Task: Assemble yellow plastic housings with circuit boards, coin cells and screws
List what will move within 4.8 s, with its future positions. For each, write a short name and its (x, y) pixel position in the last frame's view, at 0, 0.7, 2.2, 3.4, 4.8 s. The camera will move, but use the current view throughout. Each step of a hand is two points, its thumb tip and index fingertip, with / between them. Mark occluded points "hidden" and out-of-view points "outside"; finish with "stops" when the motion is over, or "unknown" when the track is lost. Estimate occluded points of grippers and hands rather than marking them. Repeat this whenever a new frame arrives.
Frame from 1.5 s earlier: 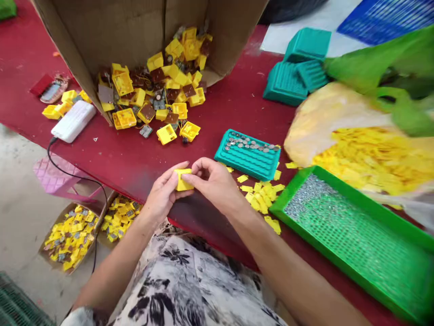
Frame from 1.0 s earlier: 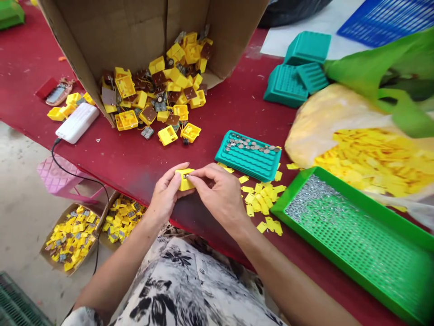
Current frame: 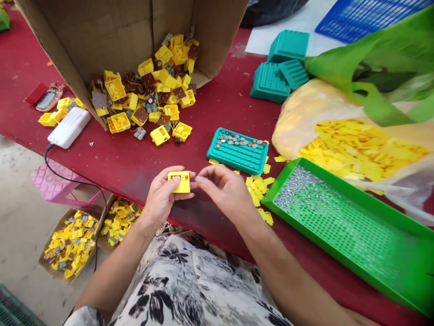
yellow plastic housing with battery slot: (179, 182) (224, 190) (199, 183) (217, 192) (283, 213)
small flat yellow battery cover: hidden hidden (228, 194) (217, 186) (285, 207)
left hand: (184, 176)/(182, 170) (233, 192)/(225, 181) (207, 178)/(204, 172) (227, 190)/(222, 183) (307, 225)/(279, 199)
right hand: (193, 177)/(198, 178) (235, 194)/(224, 195) (234, 201)/(224, 201) (225, 191)/(221, 193) unknown

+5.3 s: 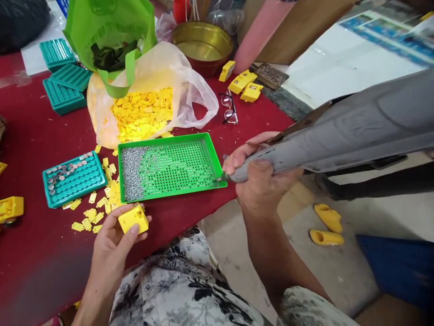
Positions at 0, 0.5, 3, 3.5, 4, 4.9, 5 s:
yellow plastic housing with battery slot: (134, 220) (134, 221) (155, 252) hidden hidden hidden hidden
open yellow housing with wired board: hidden hidden hidden hidden hidden (54, 235) (64, 244)
left hand: (141, 222)/(131, 208) (140, 224)/(131, 209) (152, 250)/(161, 233) outside outside (23, 267)/outside (28, 277)/outside

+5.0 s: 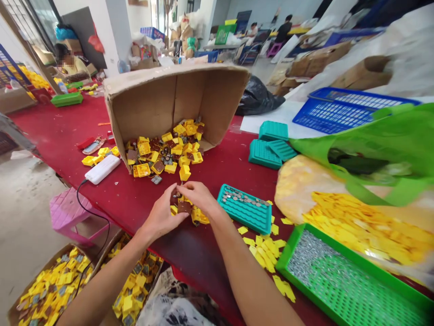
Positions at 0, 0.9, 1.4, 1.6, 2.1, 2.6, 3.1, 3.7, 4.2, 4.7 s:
open yellow plastic housing: hidden (159, 218) (164, 220) (177, 230) (192, 237) (208, 244) (208, 245) (202, 249) (212, 261) (223, 279)
small circuit board with wired speaker: hidden (171, 207) (178, 214) (187, 224) (233, 249) (225, 240) (222, 243) (217, 250) (227, 250) (218, 248)
open yellow housing with wired board: (199, 216) (214, 223) (224, 228) stops
left hand: (187, 212)/(177, 183) (165, 226)/(156, 200) (169, 227)/(168, 209) (182, 240)/(183, 221) (234, 253)/(234, 249) (230, 199)/(235, 187) (212, 258)/(204, 234) (206, 255)/(198, 236) (207, 252)/(220, 265) (214, 260)/(237, 279)
right hand: (175, 185)/(180, 192) (185, 201)/(178, 203) (187, 203)/(184, 202) (202, 226)/(205, 225) (238, 246)/(238, 247) (252, 246)/(246, 239) (245, 256)/(238, 249) (235, 255)/(229, 248) (239, 239)/(238, 236) (246, 263)/(243, 262)

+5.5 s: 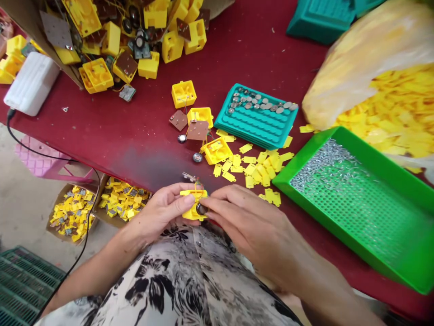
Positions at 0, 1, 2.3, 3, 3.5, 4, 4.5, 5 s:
open yellow plastic housing: (194, 205) (194, 189) (197, 185) (198, 187) (196, 190) (200, 198) (185, 198) (173, 188)
small circuit board with wired speaker: (191, 178) hidden hidden hidden (209, 181) (216, 178) (205, 182) (198, 190)
left hand: (200, 197)/(203, 191) (208, 195)/(200, 173) (206, 195)/(203, 171) (204, 202)/(204, 174) (213, 193)/(203, 175) (219, 204)/(207, 184) (201, 200)/(196, 184) (186, 189)/(180, 176)

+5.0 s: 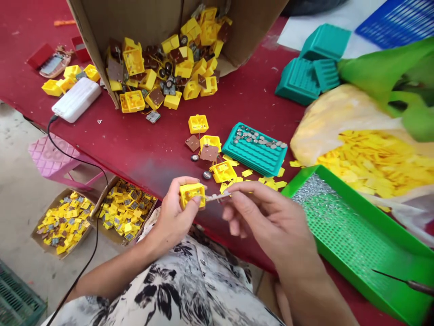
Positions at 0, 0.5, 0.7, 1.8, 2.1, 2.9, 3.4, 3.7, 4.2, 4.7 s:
open yellow plastic housing: (193, 195) (195, 199) (195, 200) (223, 217) (224, 218) (227, 214) stops
small circuit board with wired speaker: (217, 197) (216, 193) (198, 209) (230, 221) (231, 224) (231, 222) (229, 225) (228, 221) stops
left hand: (203, 197)/(197, 186) (206, 209)/(199, 187) (192, 207)/(201, 190) (230, 227)/(233, 206) (240, 231)/(238, 208) (242, 229)/(238, 206) (228, 238)/(247, 206) (229, 239)/(244, 204) (232, 235)/(234, 201) (226, 234)/(237, 202)
right hand: (230, 192)/(224, 198) (218, 196)/(221, 192) (211, 214)/(203, 214) (241, 219)/(236, 218) (244, 223)/(238, 220) (247, 221)/(243, 222) (247, 222)/(232, 222) (246, 218)/(232, 227) (243, 212)/(233, 226) (246, 215)/(235, 229)

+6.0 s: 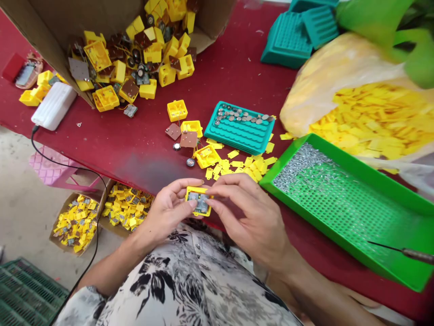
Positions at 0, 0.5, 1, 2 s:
grey electric screwdriver: (418, 256) outside hidden hidden
open yellow plastic housing: (198, 201) (214, 187) (254, 198) (268, 199)
small circuit board with wired speaker: (198, 202) (215, 187) (254, 198) (267, 199)
left hand: (206, 202)/(204, 186) (222, 185)/(219, 171) (266, 197)/(255, 181) (280, 197)/(267, 181)

